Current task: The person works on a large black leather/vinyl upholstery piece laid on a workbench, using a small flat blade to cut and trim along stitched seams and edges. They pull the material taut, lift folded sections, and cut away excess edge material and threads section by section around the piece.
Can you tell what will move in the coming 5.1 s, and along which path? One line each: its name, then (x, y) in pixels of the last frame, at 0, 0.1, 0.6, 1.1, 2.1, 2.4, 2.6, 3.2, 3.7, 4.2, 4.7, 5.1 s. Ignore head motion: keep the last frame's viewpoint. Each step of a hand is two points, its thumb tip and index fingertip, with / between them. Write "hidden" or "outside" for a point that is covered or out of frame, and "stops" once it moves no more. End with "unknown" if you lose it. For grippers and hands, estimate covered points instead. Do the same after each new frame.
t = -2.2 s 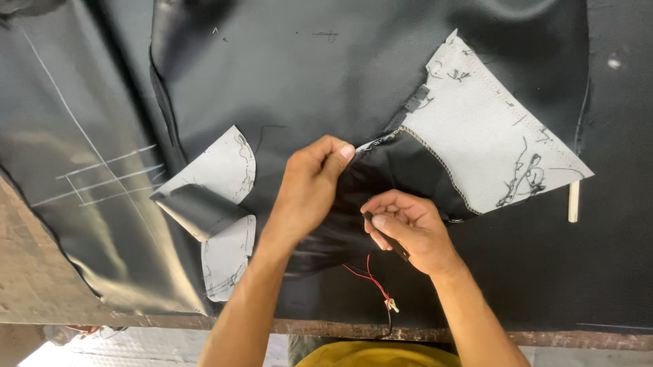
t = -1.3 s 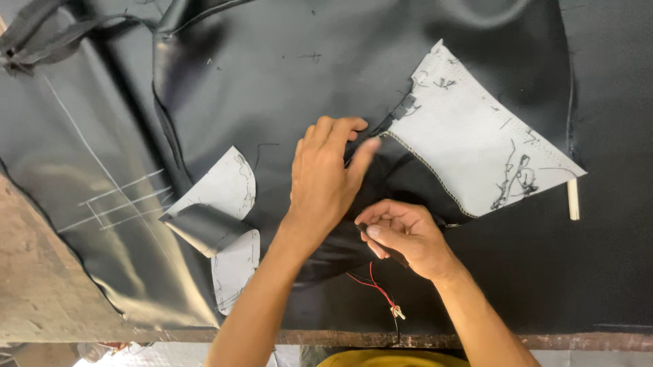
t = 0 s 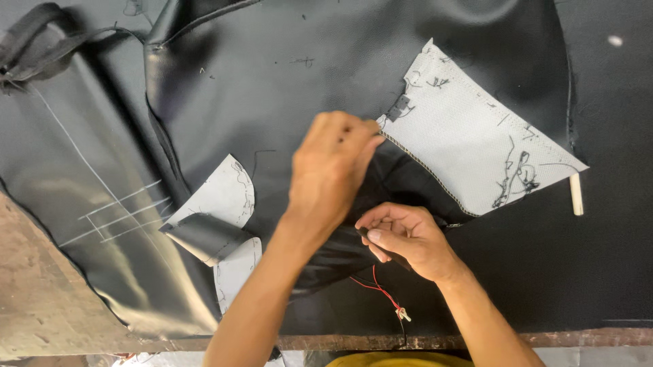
black leather upholstery piece with white backing: (355, 141) (356, 139) (362, 136) (364, 136) (359, 139) (368, 142) (367, 146) (370, 150) (365, 150) (377, 146) (385, 142) (378, 143)
small flat metal blade: (386, 249) (385, 248) (384, 247) (385, 247) (534, 266) (537, 263) (537, 269) (534, 277) (542, 271) (538, 273) (554, 267) (561, 256)
left hand: (379, 139)/(374, 127) (394, 131)/(385, 109) (391, 97)/(388, 90) (389, 87)/(387, 88) (446, 235)/(463, 205) (459, 267)/(464, 255) (446, 270)/(455, 264) (447, 272)/(454, 256) (450, 318)/(445, 287) (460, 271)/(478, 240) (478, 267)/(491, 236) (465, 262)/(471, 239)
right hand: (373, 235)/(361, 228) (373, 236)/(361, 228) (374, 234)/(362, 228) (376, 236)/(364, 229) (541, 258)/(503, 244) (502, 252)/(515, 232) (505, 255)/(517, 232) (502, 265)/(512, 241) (510, 262)/(516, 236) (491, 275)/(510, 242) (497, 261)/(522, 230) (502, 254)/(528, 219)

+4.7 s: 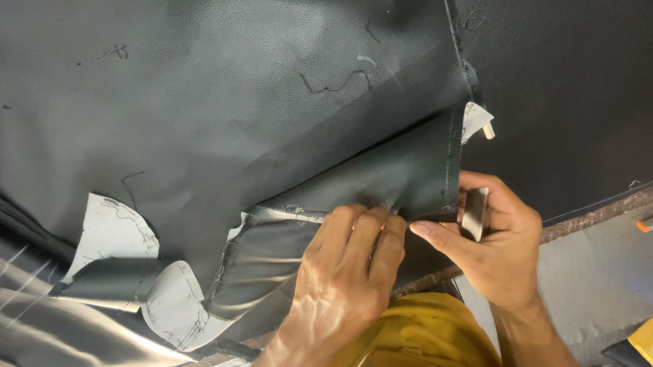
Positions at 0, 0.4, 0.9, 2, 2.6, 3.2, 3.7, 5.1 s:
small flat metal blade: (474, 214) (480, 200) (470, 200) hidden hidden hidden hidden hidden
left hand: (394, 246)/(396, 213) (378, 246)/(371, 228) (351, 253)/(338, 230) (371, 233)/(370, 205) (370, 238)/(373, 208) (362, 247)/(352, 232) (356, 241)/(359, 211) (198, 238)/(200, 240)
right hand: (421, 222)/(438, 182) (424, 213)/(442, 168) (427, 215)/(439, 169) (405, 216)/(411, 191) (409, 210)/(410, 193) (409, 214)/(412, 195) (404, 222)/(406, 211) (421, 206)/(423, 199)

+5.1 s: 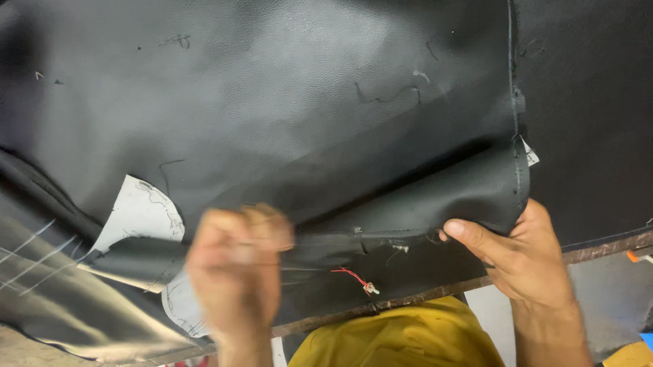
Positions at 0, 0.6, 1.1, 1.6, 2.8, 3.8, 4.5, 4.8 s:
black leather upholstery piece with white backing: (301, 133) (308, 128) (317, 125) (330, 113) (310, 121) (301, 124) (310, 126) (309, 126)
left hand: (243, 243)/(243, 245) outside/(3, 310) (48, 353)/(57, 357) (42, 325)/(28, 334) (240, 252)/(243, 258) (403, 291)/(392, 257) (421, 274)/(440, 258) (439, 303)/(417, 279)
right hand: (455, 226)/(458, 219) (478, 220)/(485, 208) (498, 219)/(504, 217) (523, 217)/(521, 218) (532, 236)/(530, 237) (525, 245)/(531, 231) (515, 245)/(530, 252) (521, 247)/(529, 237)

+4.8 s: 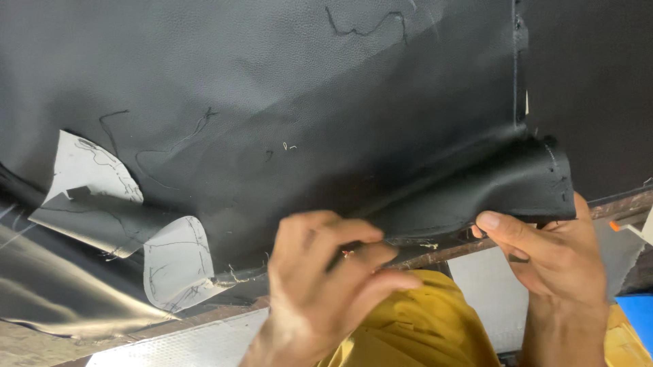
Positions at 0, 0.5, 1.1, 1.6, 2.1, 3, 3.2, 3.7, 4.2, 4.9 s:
black leather upholstery piece with white backing: (276, 97) (278, 95) (283, 97) (282, 99) (281, 100) (285, 102) (287, 105) (287, 104) (290, 107) (299, 105)
left hand: (402, 278)/(379, 256) (398, 258)/(383, 251) (408, 277)/(398, 253) (384, 282)/(371, 272) (356, 262)/(343, 256) (396, 280)/(394, 259) (398, 264)/(412, 234) (442, 346)/(435, 322) (442, 257)/(439, 246) (475, 311)/(465, 281)
right hand: (492, 220)/(501, 211) (490, 216)/(497, 211) (500, 217)/(502, 201) (497, 211)/(502, 202) (497, 208)/(504, 206) (490, 213)/(494, 204) (489, 215)/(494, 209) (488, 222)/(496, 220) (486, 232)/(492, 219) (487, 229)/(494, 212)

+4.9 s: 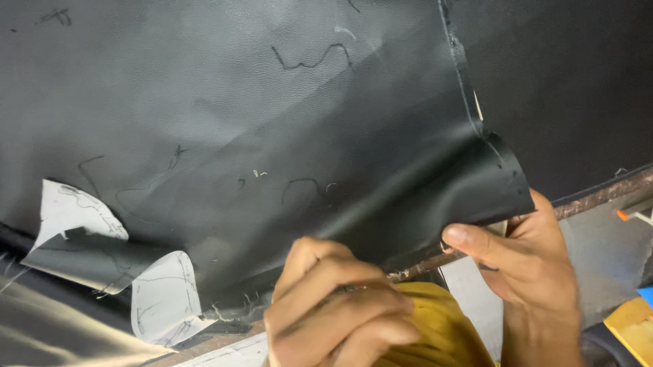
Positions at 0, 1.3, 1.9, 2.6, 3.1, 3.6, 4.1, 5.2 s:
black leather upholstery piece with white backing: (247, 124) (251, 124) (258, 127) (231, 148) (172, 195) (150, 191) (177, 161) (179, 161)
small flat metal blade: (494, 241) (496, 241) (517, 224) (301, 284) (191, 315) (178, 283) (189, 301) (194, 304)
left hand: (427, 326)/(412, 293) (411, 261)/(404, 241) (441, 303)/(454, 287) (185, 324)/(193, 309) (105, 335)/(114, 317) (95, 326)/(84, 310) (129, 287)/(129, 266) (131, 277)/(133, 258)
right hand: (453, 233)/(458, 215) (450, 241)/(457, 216) (466, 223)/(472, 217) (467, 169)/(463, 155) (181, 303)/(177, 286) (172, 266)/(166, 253) (193, 287)/(176, 280) (199, 296)/(182, 289)

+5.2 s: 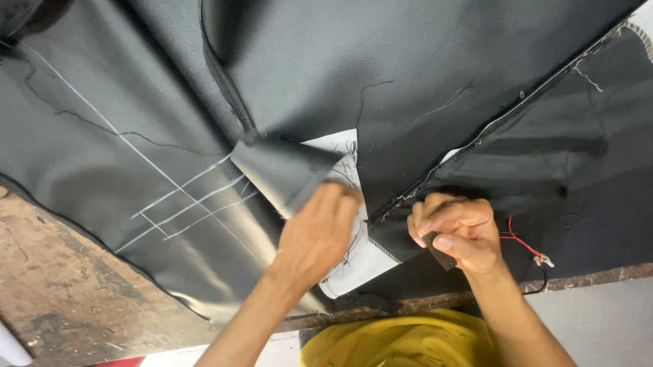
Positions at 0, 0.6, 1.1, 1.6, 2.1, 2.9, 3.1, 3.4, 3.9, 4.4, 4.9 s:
black leather upholstery piece with white backing: (434, 97) (434, 101) (434, 100) (435, 103) (435, 102) (423, 109) (420, 110) (415, 113) (415, 120) (420, 122) (417, 126)
small flat metal blade: (440, 251) (432, 248) (415, 250) (422, 251) (413, 249) (390, 258) (389, 258) (383, 254) (390, 254) (388, 254) (382, 265)
left hand: (347, 215)/(353, 196) (372, 233)/(348, 231) (355, 244)/(380, 210) (347, 249)/(366, 220) (343, 250)/(353, 235) (334, 264)/(346, 242) (334, 263)/(344, 242) (322, 274)/(336, 251) (322, 267)/(335, 250) (339, 270)/(355, 252) (332, 277)/(347, 254)
right hand: (441, 243)/(428, 232) (434, 240)/(424, 226) (416, 237)/(411, 220) (420, 231)/(411, 217) (409, 230)/(404, 214) (369, 236)/(364, 232) (368, 237)/(362, 234) (365, 233)/(356, 224) (371, 232)/(363, 225) (376, 231)/(367, 221) (365, 243)/(355, 236)

